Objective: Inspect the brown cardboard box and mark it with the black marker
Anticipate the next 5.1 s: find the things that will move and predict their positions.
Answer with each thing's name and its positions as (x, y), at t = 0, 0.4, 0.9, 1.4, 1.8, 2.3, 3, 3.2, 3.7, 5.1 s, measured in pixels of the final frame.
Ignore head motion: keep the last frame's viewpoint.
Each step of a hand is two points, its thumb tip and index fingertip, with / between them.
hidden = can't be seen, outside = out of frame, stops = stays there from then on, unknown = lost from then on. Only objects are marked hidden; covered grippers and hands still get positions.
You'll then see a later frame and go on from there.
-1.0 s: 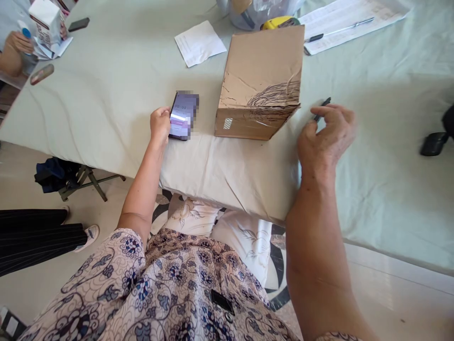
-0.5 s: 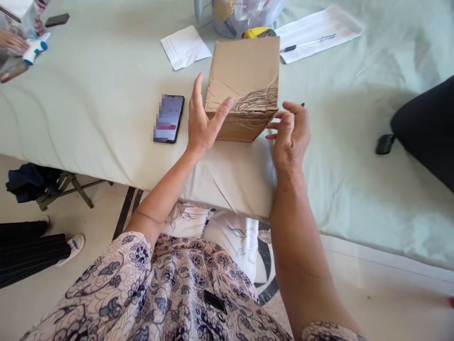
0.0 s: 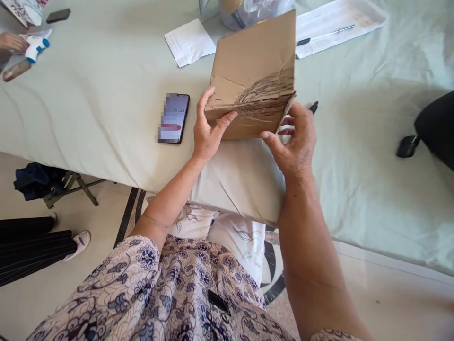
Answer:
brown cardboard box with scribbles: (253, 81) (257, 76) (280, 76) (272, 79) (277, 78) (283, 85) (274, 99) (272, 101) (271, 95) (271, 92)
left hand: (234, 111)/(215, 85) (219, 101)/(207, 89) (225, 107)/(222, 106) (263, 131)/(220, 91) (281, 156)/(260, 99) (260, 145)/(247, 101) (227, 119)/(227, 71) (223, 114)/(224, 70) (223, 138)/(215, 118) (221, 121)/(207, 107)
right hand: (258, 134)/(277, 103) (240, 140)/(291, 89) (275, 131)/(298, 100) (265, 130)/(264, 113) (279, 135)/(266, 116) (297, 118)/(292, 103) (354, 106)/(352, 90) (330, 121)/(329, 110) (292, 144)/(291, 139) (311, 132)/(316, 120)

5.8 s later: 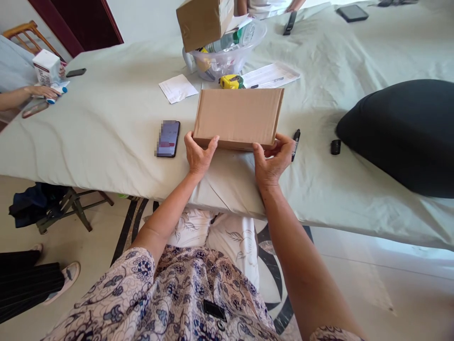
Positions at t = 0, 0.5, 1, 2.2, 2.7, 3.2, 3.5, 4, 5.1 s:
brown cardboard box with scribbles: (238, 118) (239, 121) (238, 121) (237, 121) (229, 122) (235, 121) (235, 120) (244, 116) (237, 115)
left hand: (219, 136)/(193, 129) (216, 133)/(195, 128) (198, 144)/(199, 140) (216, 140)/(190, 128) (211, 137)/(187, 126) (221, 140)/(207, 130) (223, 140)/(210, 130) (231, 147)/(215, 128) (202, 137)/(216, 133)
right hand: (253, 143)/(269, 137) (268, 143)/(274, 133) (268, 144)/(268, 142) (254, 144)/(266, 139) (242, 153)/(243, 153) (227, 156)/(242, 146) (224, 151)/(234, 140) (228, 153)/(231, 152) (272, 140)/(271, 128)

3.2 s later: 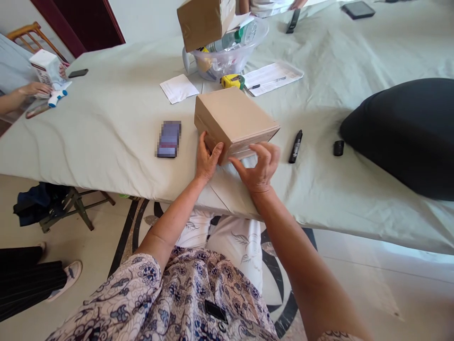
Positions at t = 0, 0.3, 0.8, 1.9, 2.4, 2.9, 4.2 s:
brown cardboard box with scribbles: (235, 122) (235, 121) (244, 117) (237, 116) (244, 118) (246, 120) (255, 129)
left hand: (220, 141)/(207, 130) (223, 141)/(211, 130) (231, 148)/(215, 129) (202, 138)/(215, 134) (197, 137)/(220, 137) (197, 137)/(224, 135) (202, 135)/(207, 139)
right hand: (227, 157)/(242, 147) (224, 153)/(234, 141) (228, 154)/(231, 153) (273, 141)/(271, 129) (229, 160)/(270, 123) (236, 162)/(256, 138) (297, 141)/(298, 135)

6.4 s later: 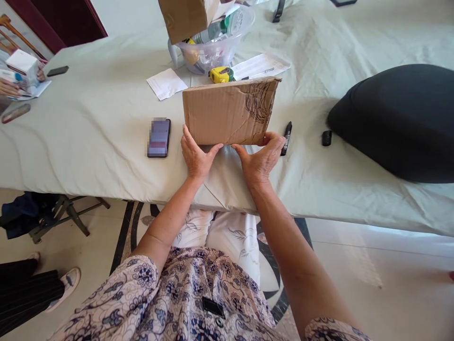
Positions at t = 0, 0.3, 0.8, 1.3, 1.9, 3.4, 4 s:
brown cardboard box with scribbles: (229, 112) (228, 107) (228, 107) (223, 125) (224, 129) (218, 121) (219, 119)
left hand: (221, 143)/(182, 124) (209, 137)/(182, 125) (189, 138)/(183, 126) (187, 148)/(179, 137) (178, 141)/(179, 146) (190, 134)/(176, 132) (196, 135)/(180, 132)
right hand: (232, 142)/(261, 135) (245, 140)/(259, 131) (262, 138)/(259, 134) (262, 139)/(258, 141) (268, 145)/(260, 131) (273, 130)/(283, 116) (268, 137)/(285, 131)

